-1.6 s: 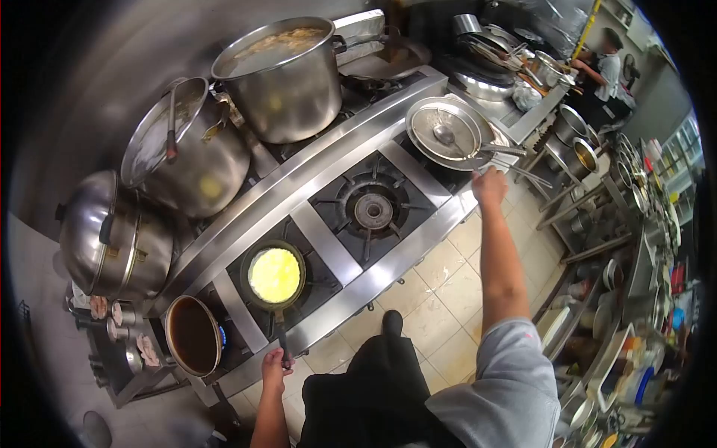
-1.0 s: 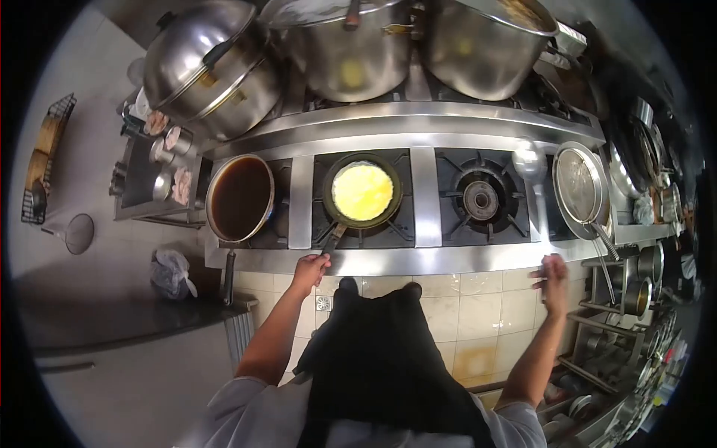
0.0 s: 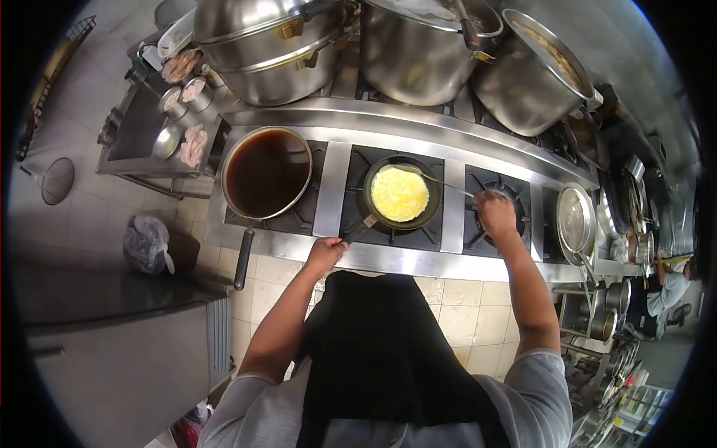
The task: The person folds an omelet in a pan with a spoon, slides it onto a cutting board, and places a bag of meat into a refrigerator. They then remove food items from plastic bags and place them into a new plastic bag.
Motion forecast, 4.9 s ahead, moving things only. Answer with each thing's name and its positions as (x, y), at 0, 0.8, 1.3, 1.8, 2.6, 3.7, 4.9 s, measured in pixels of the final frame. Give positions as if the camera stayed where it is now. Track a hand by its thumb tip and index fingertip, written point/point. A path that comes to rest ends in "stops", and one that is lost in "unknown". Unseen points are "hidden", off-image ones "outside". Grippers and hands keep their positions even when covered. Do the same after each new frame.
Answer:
small black frying pan: (401, 195) (401, 193) (405, 197) (415, 220) (420, 217) (402, 202) (397, 192)
long metal spoon: (441, 184) (443, 172) (461, 176) (472, 194) (482, 200) (449, 188) (438, 171)
yellow omelet: (399, 195) (399, 194) (401, 194) (410, 216) (414, 220) (398, 208) (395, 198)
left hand: (347, 240)/(347, 243) (352, 239)/(351, 247) (346, 245)/(341, 244) (339, 251)/(335, 256) (341, 251)/(336, 255) (337, 230)/(331, 238) (338, 224)/(333, 229)
right hand: (484, 201)/(478, 195) (487, 183)/(480, 174) (511, 194)/(504, 181) (521, 212)/(519, 205) (533, 219)/(531, 212) (491, 192)/(490, 190) (485, 174)/(485, 172)

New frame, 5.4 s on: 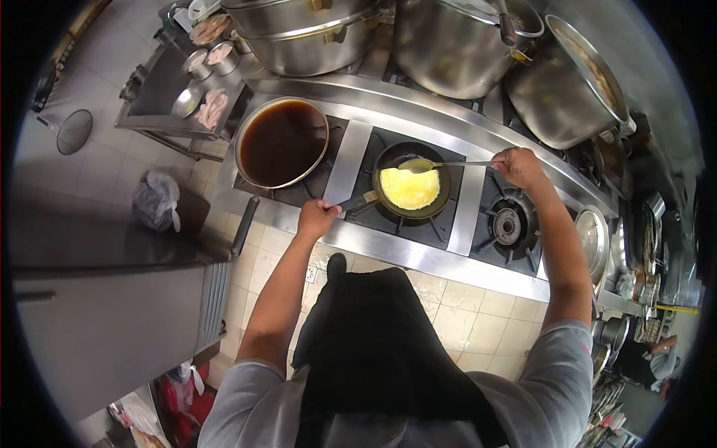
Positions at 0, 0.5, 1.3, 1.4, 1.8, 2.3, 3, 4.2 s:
small black frying pan: (411, 181) (411, 180) (409, 179) (409, 181) (408, 179) (409, 179) (408, 175) (407, 167)
long metal spoon: (453, 164) (456, 187) (457, 166) (457, 167) (463, 181) (472, 167) (467, 190) (475, 185)
left hand: (339, 205)/(332, 211) (339, 206)/(332, 210) (338, 207)/(328, 211) (338, 210)/(330, 215) (342, 216)/(334, 221) (345, 219)/(336, 225) (349, 222)/(343, 231) (374, 233)/(370, 243)
right hand: (499, 163)/(498, 161) (507, 191)/(502, 186) (502, 169)/(501, 166) (501, 169)/(500, 166) (510, 181)/(509, 177) (517, 179)/(518, 174) (519, 197)/(517, 192) (523, 199)/(519, 191)

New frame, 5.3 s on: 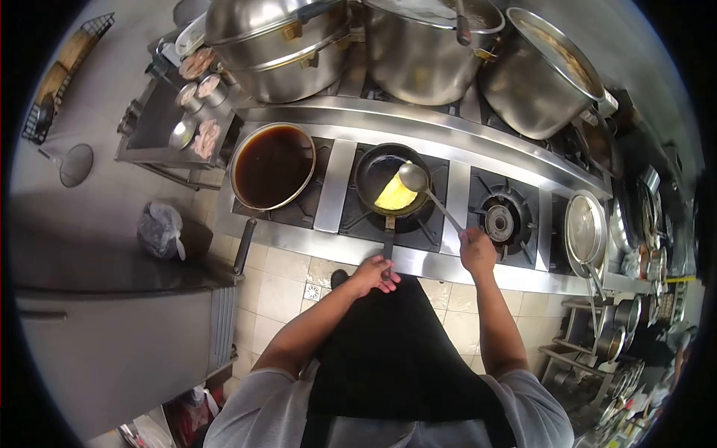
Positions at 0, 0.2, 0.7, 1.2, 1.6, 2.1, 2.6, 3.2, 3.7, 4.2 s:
long metal spoon: (436, 202) (447, 205) (446, 224) (370, 228) (364, 225) (373, 225) (382, 230) (368, 217) (380, 223) (390, 227)
left hand: (389, 257)/(392, 262) (412, 266)/(413, 271) (433, 275)/(427, 278) (321, 302)/(321, 294) (254, 298)/(253, 302) stops
right hand: (462, 232)/(465, 234) (462, 248)/(462, 255) (454, 278)/(447, 285) (363, 268)/(365, 272) (351, 260)/(356, 263) (359, 259)/(363, 259) (370, 261)/(371, 262) (356, 251)/(361, 255) (369, 253)/(368, 257) (384, 258)/(381, 258)

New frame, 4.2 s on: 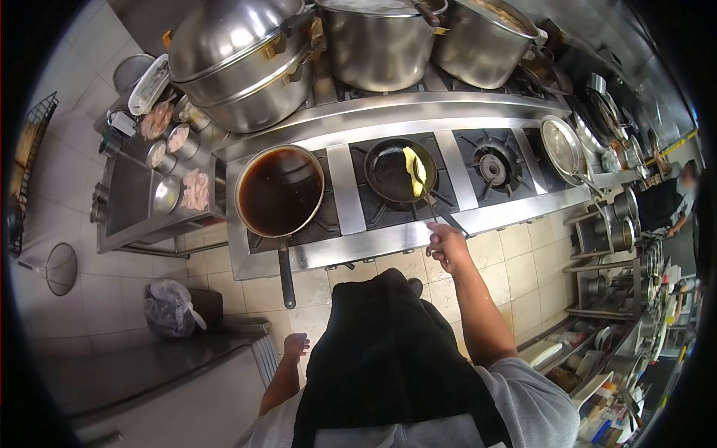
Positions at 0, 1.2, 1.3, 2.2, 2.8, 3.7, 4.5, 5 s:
long metal spoon: (427, 195) (428, 196) (429, 195) (438, 190) (434, 191) (413, 206) (429, 195) (427, 189)
right hand: (434, 223)/(430, 225) (434, 228)/(439, 231) (434, 228)/(439, 230) (444, 227)/(449, 220) (443, 226)/(446, 218) (418, 246)/(423, 244) (443, 225)/(442, 232) (441, 218)/(443, 224)

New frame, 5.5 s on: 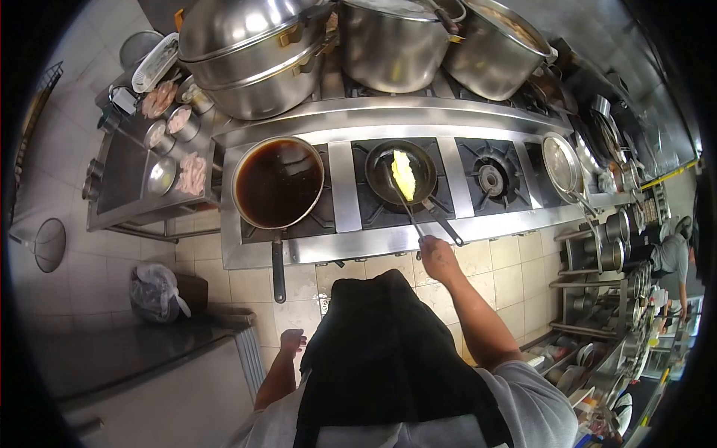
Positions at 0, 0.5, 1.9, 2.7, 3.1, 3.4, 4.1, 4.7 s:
long metal spoon: (407, 206) (410, 207) (438, 201) (423, 198) (434, 196) (437, 197) (449, 202) (453, 197)
yellow omelet: (403, 175) (404, 175) (414, 173) (414, 173) (418, 174) stops
left hand: (301, 327)/(303, 330) (299, 327)/(300, 330) (301, 326)/(303, 330) (304, 330)/(306, 334) (303, 327)/(305, 331) (302, 327)/(305, 331) (368, 277)/(367, 276) (448, 240)/(441, 244)
right hand: (424, 239)/(423, 242) (425, 246)/(426, 245) (452, 228)/(452, 238) (435, 230)/(436, 229) (444, 224)/(443, 228) (448, 221)/(447, 227) (474, 230)/(473, 226) (475, 221)/(477, 218)

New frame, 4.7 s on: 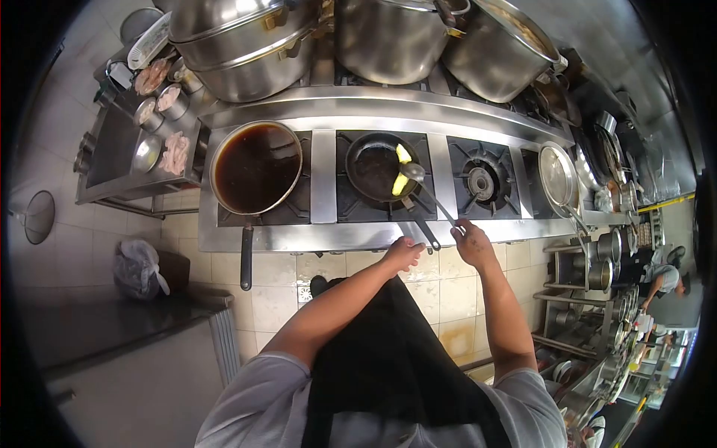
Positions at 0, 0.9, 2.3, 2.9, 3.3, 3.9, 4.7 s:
long metal spoon: (434, 198) (423, 198) (410, 191) (422, 187) (427, 197) (439, 184) (397, 204)
yellow omelet: (402, 170) (397, 169) (383, 166) (386, 175) (390, 168) stops
left hand: (424, 242)/(417, 246) (411, 229)/(412, 236) (388, 233)/(387, 240) (375, 228)/(378, 237) (373, 228)/(377, 237) (373, 228)/(377, 237) (387, 242)/(388, 247)
right hand: (454, 226)/(457, 222) (439, 235)/(433, 232) (415, 233)/(411, 226) (444, 223)/(444, 229) (456, 211)/(459, 216) (464, 205)/(469, 208) (397, 230)/(395, 241)

